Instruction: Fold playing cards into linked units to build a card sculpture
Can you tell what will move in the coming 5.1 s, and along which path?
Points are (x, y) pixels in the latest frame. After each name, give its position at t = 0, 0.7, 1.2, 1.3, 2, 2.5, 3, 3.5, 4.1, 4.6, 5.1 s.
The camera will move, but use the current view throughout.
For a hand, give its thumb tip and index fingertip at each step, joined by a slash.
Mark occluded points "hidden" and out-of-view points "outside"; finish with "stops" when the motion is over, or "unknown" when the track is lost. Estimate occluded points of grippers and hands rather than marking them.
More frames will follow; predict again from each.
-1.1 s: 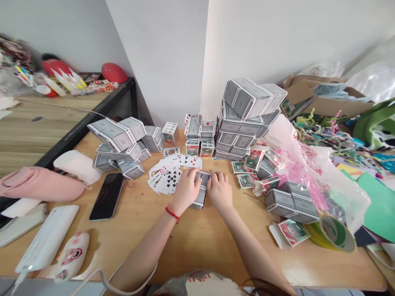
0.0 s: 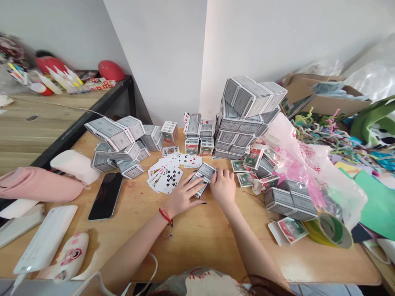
L-shaped folded playing card unit: (202, 178) (202, 179) (202, 178) (202, 178) (200, 179) (201, 177) (203, 178) (203, 180) (200, 183) (212, 183) (211, 188)
left hand: (203, 201)/(206, 186) (198, 198)/(205, 190) (204, 197)/(203, 190) (203, 193)/(203, 184) (202, 190)/(190, 170) (195, 189)/(186, 173) (200, 192)/(190, 174) (200, 192)/(189, 174) (200, 191)/(190, 174) (200, 191)/(201, 170) (207, 192)/(205, 177)
right hand: (216, 174)/(217, 171) (216, 174)/(217, 171) (213, 176)/(219, 168) (211, 177)/(218, 166) (202, 180)/(213, 166) (193, 185)/(209, 166) (190, 177)/(203, 165) (187, 172)/(202, 167) (195, 168)/(205, 161) (221, 177)/(219, 166) (215, 195)/(215, 176)

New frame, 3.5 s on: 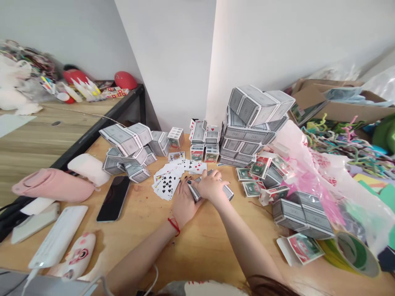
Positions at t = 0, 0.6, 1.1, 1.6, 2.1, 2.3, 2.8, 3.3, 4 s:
L-shaped folded playing card unit: (207, 187) (204, 191) (215, 191) (215, 197) (215, 200) (215, 201) (213, 201) (215, 203) (218, 197)
left hand: (204, 199)/(193, 181) (203, 198)/(195, 181) (204, 199)/(205, 178) (210, 201)/(209, 185) (211, 203)/(212, 194) (210, 203)/(211, 196) (206, 201)/(207, 188) (207, 199)/(209, 192) (211, 203)/(213, 179)
right hand: (192, 178)/(207, 174) (199, 175)/(210, 167) (225, 186)/(224, 174) (218, 205)/(219, 185) (219, 206)/(219, 192) (220, 205)/(219, 192) (225, 203)/(225, 197) (227, 199)/(223, 187) (227, 198)/(227, 178)

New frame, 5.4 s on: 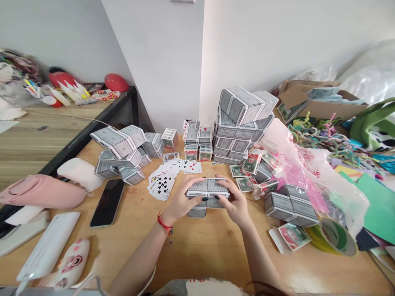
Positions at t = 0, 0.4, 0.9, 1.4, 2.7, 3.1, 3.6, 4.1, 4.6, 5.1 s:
L-shaped folded playing card unit: (206, 194) (204, 197) (201, 200) (208, 205) (207, 207) (203, 208) (201, 208) (203, 205) (204, 202) (209, 201)
left hand: (205, 198)/(205, 180) (204, 195)/(206, 188) (196, 186)/(197, 184) (199, 189)/(200, 183) (205, 200)/(208, 195) (202, 200)/(194, 182) (202, 199)/(196, 180) (199, 199)/(195, 180) (201, 197)/(197, 176) (209, 201)/(201, 176)
right hand: (218, 196)/(217, 183) (220, 192)/(216, 183) (217, 191)/(218, 176) (216, 197)/(217, 178) (214, 187)/(212, 179) (209, 190)/(206, 179) (209, 190)/(207, 179) (210, 191)/(210, 177) (210, 190)/(213, 177) (208, 194)/(213, 181)

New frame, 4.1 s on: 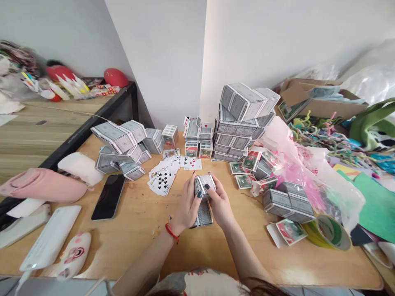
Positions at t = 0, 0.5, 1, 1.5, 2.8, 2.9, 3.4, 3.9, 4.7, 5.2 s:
L-shaped folded playing card unit: (203, 201) (204, 198) (208, 197) (206, 192) (207, 196) (207, 196) (211, 199) (212, 199) (204, 197) (204, 197)
left hand: (199, 195)/(195, 175) (201, 193)/(197, 172) (209, 197)/(201, 172) (208, 195)/(200, 173) (214, 197)/(202, 178) (213, 196)/(202, 178) (218, 201)/(213, 179) (215, 201)/(209, 179) (201, 187)/(202, 180) (197, 185)/(200, 181)
right hand: (209, 187)/(210, 174) (209, 186)/(213, 173) (208, 190)/(213, 177) (204, 192)/(212, 175) (214, 201)/(212, 178) (213, 200)/(213, 178) (220, 185)/(211, 188) (211, 192)/(208, 193) (233, 181)/(238, 188) (227, 180)/(236, 190)

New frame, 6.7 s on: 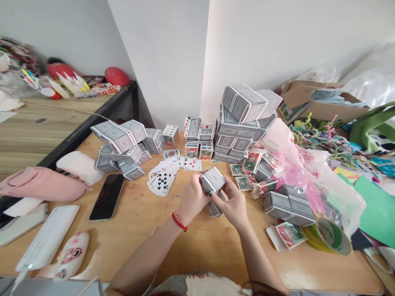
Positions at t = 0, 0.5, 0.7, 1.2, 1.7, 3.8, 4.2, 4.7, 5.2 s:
L-shaped folded playing card unit: (212, 190) (212, 196) (212, 197) (206, 205) (201, 195) (206, 188) (204, 183) stops
left hand: (214, 193)/(204, 176) (214, 192)/(206, 175) (215, 195)/(207, 174) (207, 188)/(209, 183) (203, 189)/(199, 176) (199, 186)/(199, 185) (196, 185)/(195, 173) (194, 182)/(197, 175) (196, 182)/(196, 176)
right hand: (212, 194)/(219, 176) (208, 195)/(217, 187) (213, 193)/(216, 184) (218, 187)/(213, 183) (208, 200)/(206, 187) (209, 188)/(205, 187) (211, 187)/(206, 182) (227, 183)/(227, 179) (204, 177)/(201, 168)

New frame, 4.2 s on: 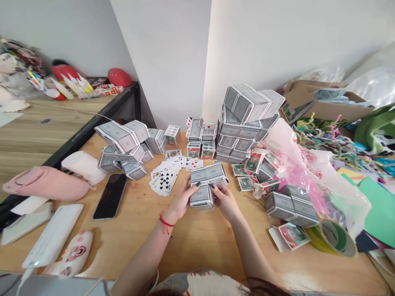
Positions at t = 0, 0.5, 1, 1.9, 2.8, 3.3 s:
L-shaped folded playing card unit: (206, 183) (208, 185) (206, 184) (205, 187) (202, 186) (204, 200)
left hand: (198, 185)/(197, 173) (196, 182)/(199, 174) (198, 182)/(198, 176) (201, 195)/(195, 175) (198, 196)/(200, 182) (193, 192)/(194, 180)
right hand: (213, 186)/(208, 182) (229, 183)/(229, 179) (206, 177)/(203, 168) (211, 183)/(214, 170) (203, 195)/(203, 178) (208, 194)/(203, 184)

